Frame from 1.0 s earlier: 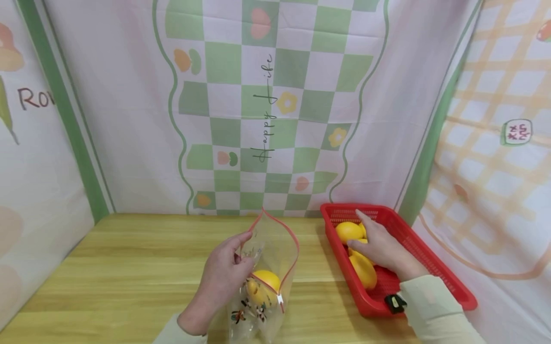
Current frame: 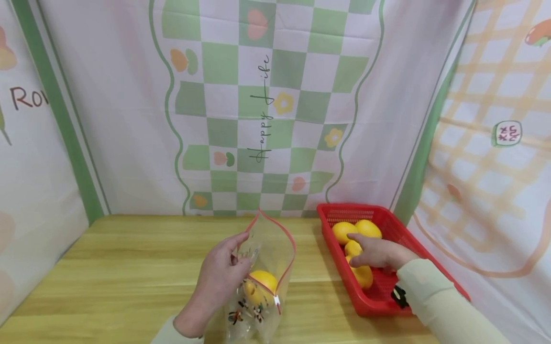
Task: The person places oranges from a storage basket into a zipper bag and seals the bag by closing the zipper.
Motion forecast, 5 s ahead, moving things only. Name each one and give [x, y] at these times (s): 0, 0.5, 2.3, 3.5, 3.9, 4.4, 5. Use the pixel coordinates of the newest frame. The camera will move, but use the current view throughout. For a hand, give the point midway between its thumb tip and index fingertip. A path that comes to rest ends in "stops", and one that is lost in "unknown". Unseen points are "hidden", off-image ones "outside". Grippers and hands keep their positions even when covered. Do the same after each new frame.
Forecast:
orange: [361, 274] [361, 274] [361, 274] [347, 225] [338, 214] [320, 212] [294, 214]
right hand: [359, 251] [359, 255] [359, 268] [353, 218] [344, 208] [328, 206] [302, 210]

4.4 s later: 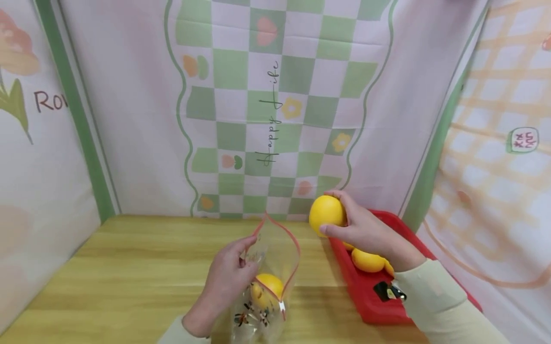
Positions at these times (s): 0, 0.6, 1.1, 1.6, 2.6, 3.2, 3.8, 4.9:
orange: [327, 216] [301, 218] [291, 226] [286, 235] [281, 240] [260, 265] stops
right hand: [335, 211] [309, 214] [296, 222] [291, 231] [288, 237] [289, 243] [293, 239] [308, 223]

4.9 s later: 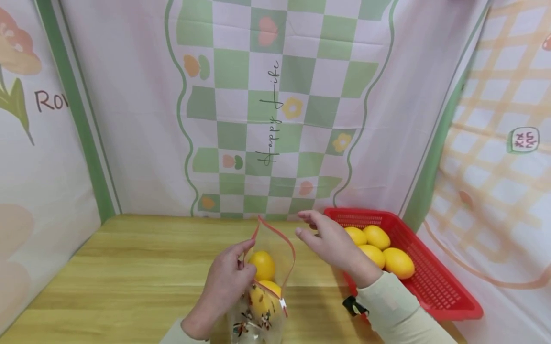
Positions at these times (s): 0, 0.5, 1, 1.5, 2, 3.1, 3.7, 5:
right hand: [308, 223] [333, 213] [353, 211] [357, 214] [358, 223] [363, 239] [365, 244] [369, 255]

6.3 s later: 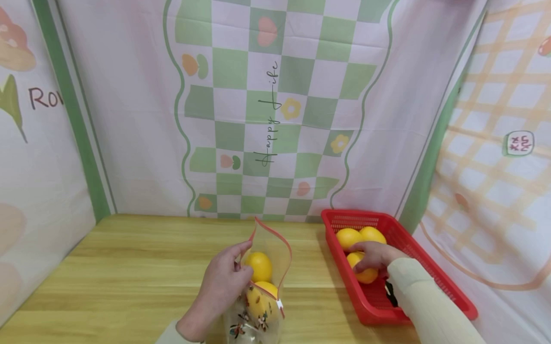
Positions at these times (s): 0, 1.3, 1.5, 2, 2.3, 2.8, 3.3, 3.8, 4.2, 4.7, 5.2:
orange: [362, 268] [362, 271] [362, 271] [363, 272] [362, 271] [360, 264] [361, 258] [363, 250] [362, 245] [355, 237] [351, 233]
right hand: [362, 261] [361, 267] [361, 267] [362, 268] [362, 267] [361, 259] [364, 252] [365, 243] [364, 238] [359, 229] [355, 222]

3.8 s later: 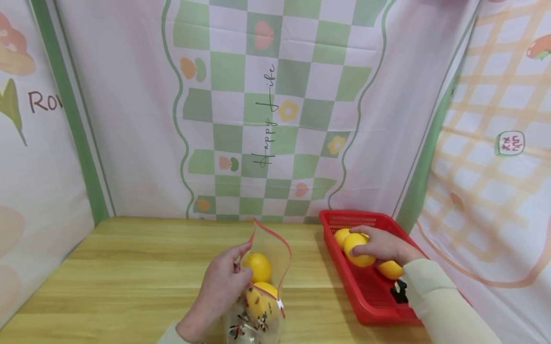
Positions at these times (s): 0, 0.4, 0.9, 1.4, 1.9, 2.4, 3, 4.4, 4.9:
orange: [360, 249] [359, 244] [352, 237] [348, 233] [341, 229] [331, 226] [317, 228] [286, 231] [282, 235]
right hand: [362, 243] [361, 238] [356, 228] [352, 222] [345, 219] [337, 218] [322, 220] [291, 223] [287, 229]

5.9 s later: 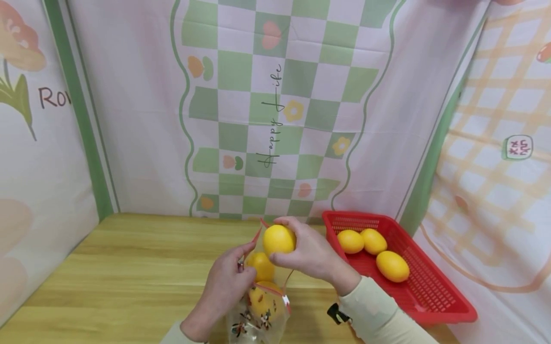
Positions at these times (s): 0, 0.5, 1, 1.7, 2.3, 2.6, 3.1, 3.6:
orange: [279, 243] [278, 245] [277, 247] [264, 271] [262, 270] [262, 270] stops
left hand: [266, 256] [266, 255] [267, 256] [266, 254] [264, 254] [263, 252] [263, 249] [262, 245]
right hand: [284, 237] [282, 241] [282, 244] [282, 245] [290, 240] [291, 238] [295, 232] [297, 227]

